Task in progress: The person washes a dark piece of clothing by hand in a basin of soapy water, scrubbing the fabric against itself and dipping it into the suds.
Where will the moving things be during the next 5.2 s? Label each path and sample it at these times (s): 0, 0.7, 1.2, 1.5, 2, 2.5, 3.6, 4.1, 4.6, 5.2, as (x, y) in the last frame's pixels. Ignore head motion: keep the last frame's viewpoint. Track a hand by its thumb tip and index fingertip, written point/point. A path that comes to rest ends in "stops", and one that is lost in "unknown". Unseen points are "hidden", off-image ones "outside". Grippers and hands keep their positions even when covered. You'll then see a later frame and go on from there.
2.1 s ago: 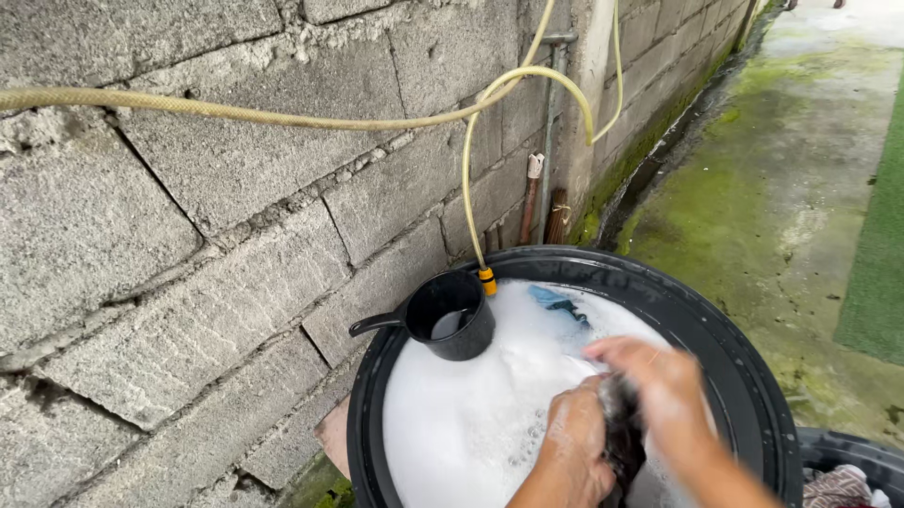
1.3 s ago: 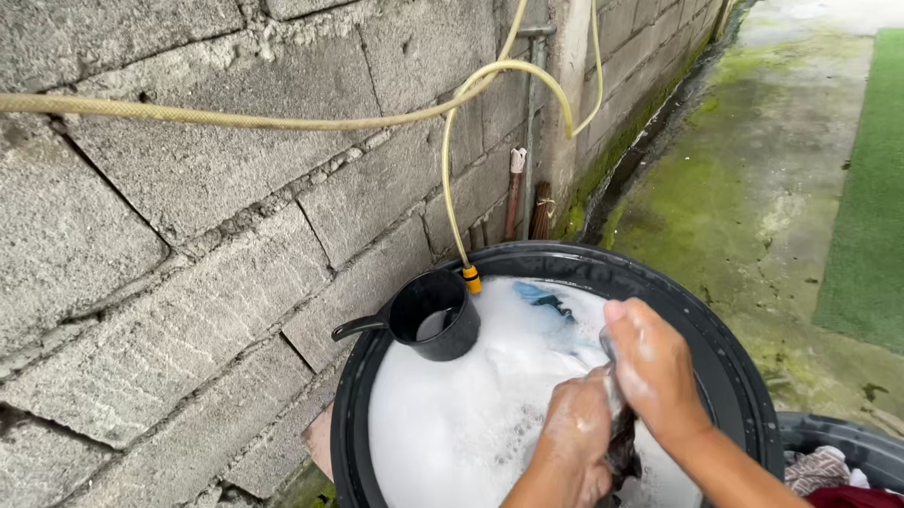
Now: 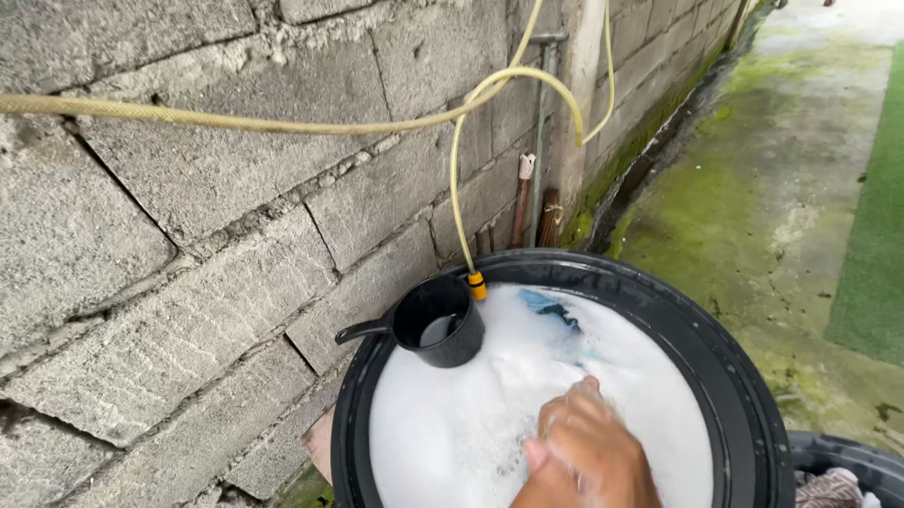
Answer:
dark piece of clothing: hidden (615, 459) (606, 490) outside outside (617, 474) (621, 462) (609, 501) (598, 446) (606, 474)
left hand: (587, 381)/(609, 391) (583, 383)/(607, 389) (581, 383)/(604, 388) (578, 386)/(601, 389) (599, 401)/(620, 414) (590, 400)/(613, 410) (588, 360)/(586, 403) (604, 365)/(626, 378) (573, 353)/(601, 380) (587, 363)/(613, 373)
right hand: (542, 452)/(577, 469) (597, 358)/(610, 370) (567, 414)/(580, 420) (566, 422)/(574, 423) (562, 443)/(565, 437) (601, 356)/(609, 382) (647, 392)/(648, 393) (579, 369)/(584, 376) (600, 358)/(585, 362) (545, 421)/(561, 433)

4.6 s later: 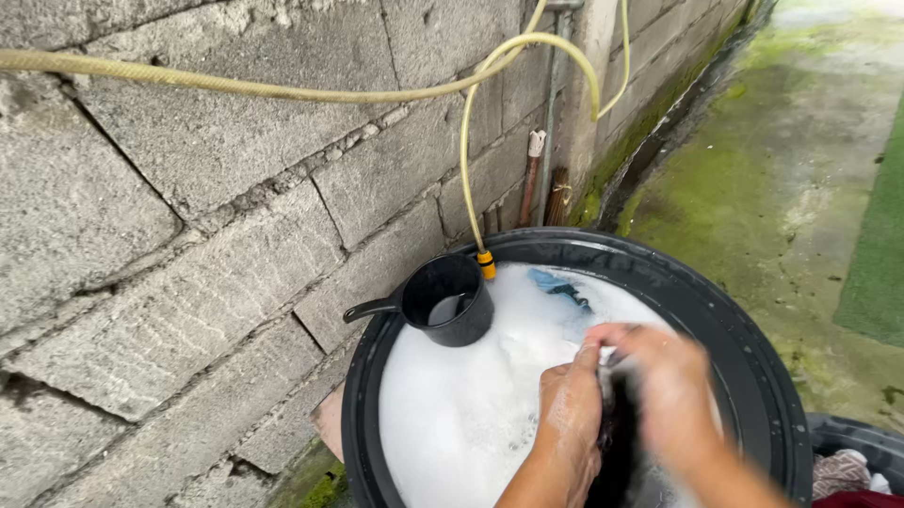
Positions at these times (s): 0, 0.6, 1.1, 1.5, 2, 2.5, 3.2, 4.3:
dark piece of clothing: (619, 430) (626, 459) (632, 481) (626, 487) (618, 494) (643, 428) hidden (621, 459)
left hand: (595, 335)/(623, 364) (608, 346)/(635, 357) (610, 357)/(631, 377) (599, 360)/(630, 369) (622, 363)/(638, 383) (626, 365)/(639, 384) (612, 355)/(627, 372) (617, 337)/(603, 383)
right hand: (625, 341)/(608, 345) (566, 404)/(583, 417) (623, 353)/(616, 361) (579, 407)/(595, 416) (609, 342)/(627, 364) (648, 325)/(653, 336) (599, 388)/(603, 397) (595, 372)/(573, 383)

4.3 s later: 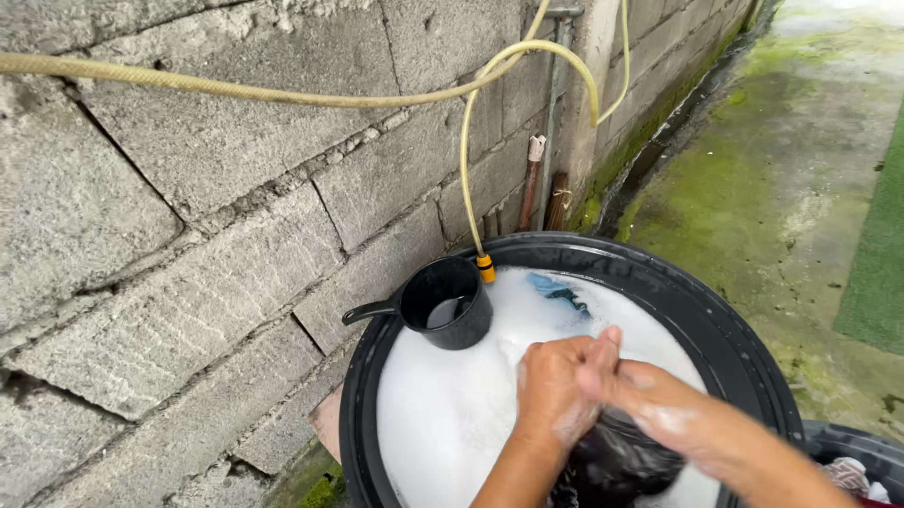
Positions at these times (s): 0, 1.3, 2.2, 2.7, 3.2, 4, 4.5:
dark piece of clothing: (617, 459) (640, 430) (628, 433) (626, 453) (623, 475) (628, 446) (616, 488)
left hand: (613, 338)/(599, 384) (626, 365)/(648, 383) (610, 373)/(632, 387) (617, 366)/(629, 381) (613, 368)/(635, 384) (609, 359)/(635, 380) (608, 374)/(612, 390)
right hand: (591, 373)/(570, 384) (640, 331)/(641, 354) (644, 319)/(647, 337) (578, 404)/(590, 412) (608, 359)/(616, 377) (622, 319)/(634, 340) (590, 392)/(602, 393)

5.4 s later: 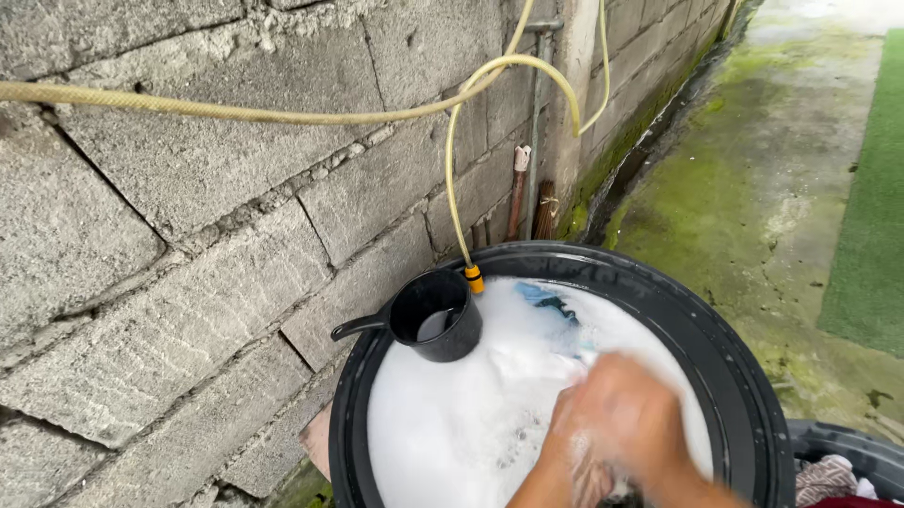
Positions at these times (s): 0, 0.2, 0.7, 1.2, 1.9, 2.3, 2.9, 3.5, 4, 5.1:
dark piece of clothing: (623, 497) (626, 483) (634, 452) (622, 466) (625, 495) (648, 440) (669, 459) (609, 495) hidden (637, 466)
left hand: (604, 374)/(624, 388) (607, 368)/(634, 385) (601, 378)/(637, 392) (586, 332)/(589, 374) (630, 363)/(640, 387) (651, 370)/(630, 379) (609, 356)/(621, 378) (609, 367)/(624, 394) (608, 375)/(618, 408) (611, 375)/(625, 398)
right hand: (582, 400)/(592, 401) (597, 356)/(613, 371) (614, 347)/(621, 360) (591, 396)/(593, 422) (597, 340)/(612, 359) (677, 323)/(689, 338) (601, 359)/(618, 377) (597, 353)/(613, 370) (609, 341)/(627, 363) (620, 346)/(631, 360)

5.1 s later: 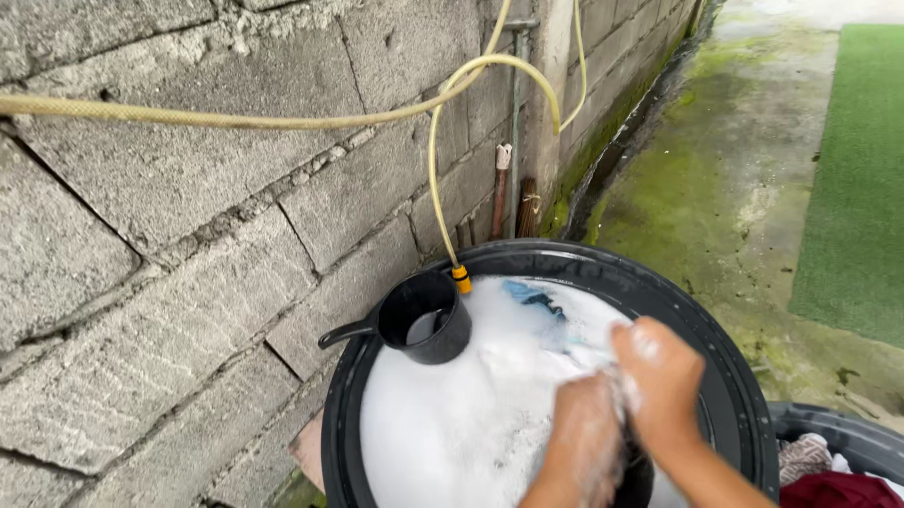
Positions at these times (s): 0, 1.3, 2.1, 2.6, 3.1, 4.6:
dark piece of clothing: (633, 466) (639, 460) (590, 457) (599, 486) (575, 448) (583, 385)
left hand: (602, 375)/(617, 397) (623, 369)/(653, 390) (613, 378)/(587, 392) (576, 361)/(597, 375) (556, 333)/(560, 373) (586, 340)/(597, 345)
right hand: (611, 345)/(622, 358) (674, 312)/(665, 318) (602, 390)/(615, 402) (600, 325)/(608, 356) (551, 366)/(545, 383) (602, 364)/(598, 363)

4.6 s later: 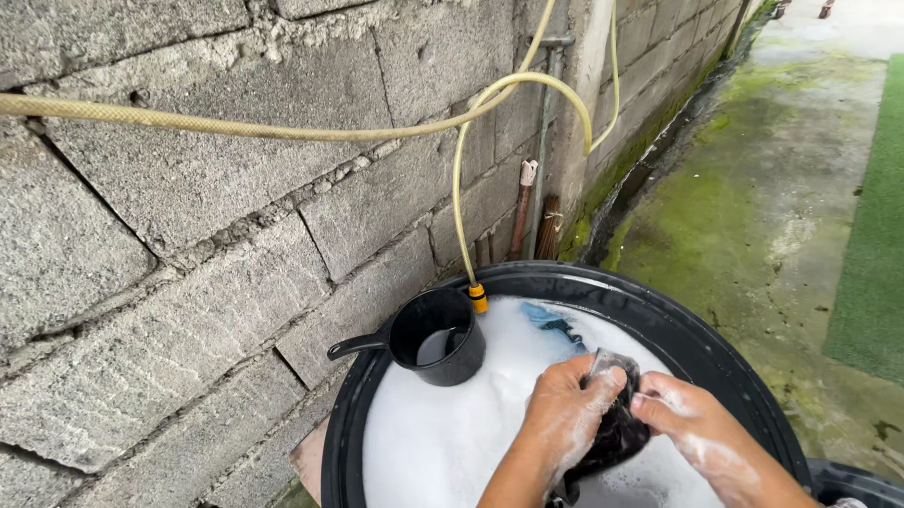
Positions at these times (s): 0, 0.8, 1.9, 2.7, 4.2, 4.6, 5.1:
dark piece of clothing: (613, 423) (604, 447) (597, 474) (609, 444) (607, 450) (624, 432) (650, 421)
left hand: (621, 377)/(632, 384) (597, 464)/(593, 433) (570, 390)/(589, 417) (584, 354)/(601, 370) (614, 397)/(616, 382) (539, 384)/(528, 390) (630, 490)/(600, 454)
right hand: (634, 402)/(628, 399) (633, 475)/(667, 432) (594, 415)/(591, 422) (649, 385)/(644, 390) (656, 367)/(619, 392) (634, 356)/(604, 378) (670, 343)/(627, 365)

